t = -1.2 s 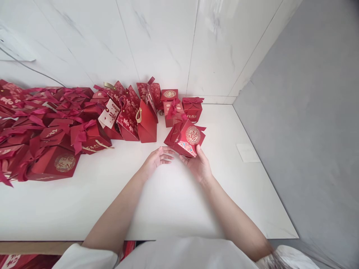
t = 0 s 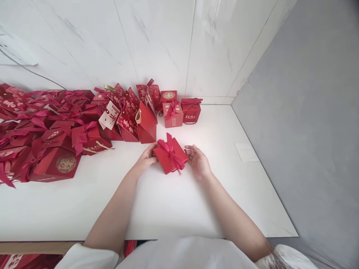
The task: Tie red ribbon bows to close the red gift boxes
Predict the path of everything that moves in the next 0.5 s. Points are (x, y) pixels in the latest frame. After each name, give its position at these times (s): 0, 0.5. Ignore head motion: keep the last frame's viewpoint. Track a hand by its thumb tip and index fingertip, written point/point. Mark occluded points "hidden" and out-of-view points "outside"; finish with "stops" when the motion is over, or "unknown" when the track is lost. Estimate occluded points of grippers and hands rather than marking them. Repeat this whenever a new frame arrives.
left hand: (159, 159)/(163, 141) (174, 163)/(168, 139)
right hand: (192, 144)/(187, 148) (186, 150)/(187, 151)

